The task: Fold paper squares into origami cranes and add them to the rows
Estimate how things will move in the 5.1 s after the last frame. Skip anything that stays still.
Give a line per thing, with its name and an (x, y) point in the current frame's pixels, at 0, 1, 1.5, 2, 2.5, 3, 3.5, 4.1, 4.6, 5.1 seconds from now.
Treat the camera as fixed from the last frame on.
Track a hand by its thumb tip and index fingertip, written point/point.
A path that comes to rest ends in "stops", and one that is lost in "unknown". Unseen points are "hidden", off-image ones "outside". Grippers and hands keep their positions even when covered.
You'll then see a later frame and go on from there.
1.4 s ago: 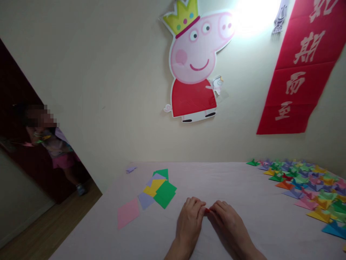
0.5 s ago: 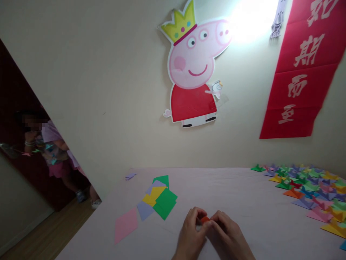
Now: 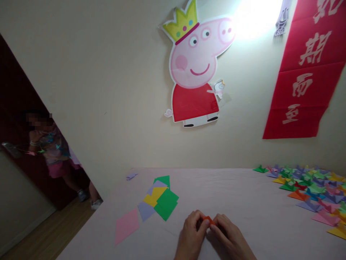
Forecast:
orange origami paper: (209, 220) (206, 222) (207, 224) (208, 221) (210, 226) (210, 223) (214, 225) (212, 230) (211, 229) (216, 229)
left hand: (208, 220)/(207, 227) (209, 224)/(208, 227) (208, 221)/(207, 226) (205, 216)/(205, 222) (207, 222)/(208, 224) (207, 224)/(208, 224) (208, 225)/(210, 227) (204, 229)/(212, 227) (206, 230)/(214, 231) (207, 226)/(213, 228)
right hand: (211, 222)/(213, 233) (209, 226)/(215, 238) (211, 225)/(215, 237) (211, 222)/(212, 234) (212, 223)/(212, 230) (215, 221)/(216, 227) (215, 223)/(216, 226) (220, 228)/(215, 227) (217, 227)/(215, 234) (220, 223)/(216, 229)

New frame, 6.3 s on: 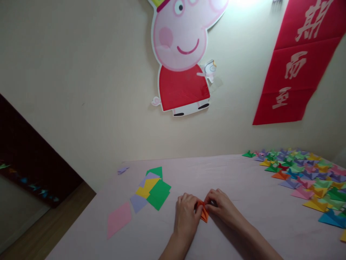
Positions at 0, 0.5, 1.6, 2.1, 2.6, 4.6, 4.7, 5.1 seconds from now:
orange origami paper: (203, 212) (202, 212) (202, 214) (202, 195) (200, 200) (202, 202) (203, 205) (205, 204)
left hand: (198, 205)/(202, 208) (196, 203)/(200, 204) (198, 201)/(200, 205) (200, 194)/(199, 190) (206, 206)/(205, 203) unknown
right hand: (208, 204)/(206, 208) (206, 204)/(204, 205) (204, 204)/(205, 208) (206, 193)/(207, 199) (204, 199)/(202, 204) (204, 195)/(205, 202) (204, 196)/(206, 202) (213, 197)/(210, 192)

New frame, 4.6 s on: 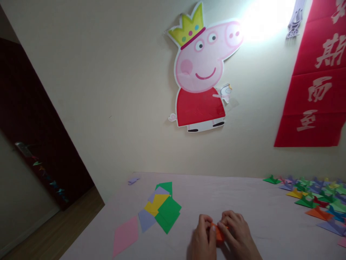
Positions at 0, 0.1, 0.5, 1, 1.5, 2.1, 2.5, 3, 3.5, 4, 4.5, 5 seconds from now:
orange origami paper: (218, 233) (219, 237) (221, 235) (218, 234) (220, 239) (222, 246) (224, 247) (223, 245) (229, 250) (226, 247) stops
right hand: (220, 224)/(222, 232) (220, 225)/(222, 232) (231, 227)/(227, 221) (227, 229)/(223, 216) (234, 233)/(220, 227) (222, 230)/(218, 229) (230, 251)/(222, 250) (228, 247)/(227, 255) (233, 239)/(231, 247) (229, 239)/(230, 244) (227, 238)/(227, 241) (225, 235)/(227, 241)

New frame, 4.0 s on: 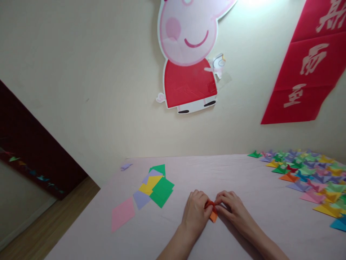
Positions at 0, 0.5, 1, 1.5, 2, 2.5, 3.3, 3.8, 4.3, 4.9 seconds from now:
orange origami paper: (212, 212) (211, 212) (211, 211) (213, 196) (214, 198) (217, 203) (215, 204) (215, 203) (217, 203) (213, 206)
left hand: (209, 204)/(209, 208) (208, 201)/(210, 206) (210, 200)/(210, 205) (212, 196)/(209, 191) (220, 202)/(223, 204) (220, 212)/(229, 216) (213, 195)/(218, 208) (214, 196)/(216, 208) (208, 210)/(211, 202) (214, 221)/(211, 204)
right hand: (215, 206)/(216, 209) (213, 205)/(213, 207) (212, 203)/(213, 207) (217, 193)/(218, 200) (215, 198)/(212, 197) (216, 200)/(214, 206) (216, 196)/(213, 197) (217, 194)/(213, 193) (216, 199)/(214, 201) (220, 199)/(216, 188)

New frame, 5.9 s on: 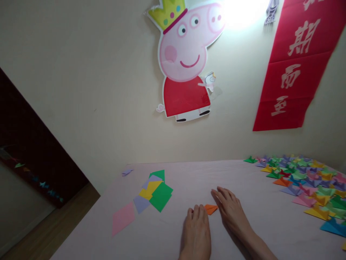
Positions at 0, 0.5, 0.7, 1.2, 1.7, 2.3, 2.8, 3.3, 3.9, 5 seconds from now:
orange origami paper: (210, 209) (210, 210) (209, 210) (210, 209) (209, 211) (207, 207) (207, 201) (205, 198) (206, 203) (204, 204)
left hand: (205, 224)/(205, 209) (212, 213)/(209, 207) (211, 212)/(209, 208) (207, 209)/(208, 209) (205, 206)/(207, 210) (203, 205)/(205, 208) (201, 203)/(204, 205) (205, 201)/(206, 203) stops
right hand: (220, 201)/(212, 193) (217, 209)/(212, 212) (216, 209)/(213, 213) (215, 208)/(213, 210) (212, 206)/(213, 211) (210, 204)/(210, 207) (214, 198)/(213, 200) (208, 198)/(206, 200) (207, 199)/(208, 205) (205, 201)/(207, 208)

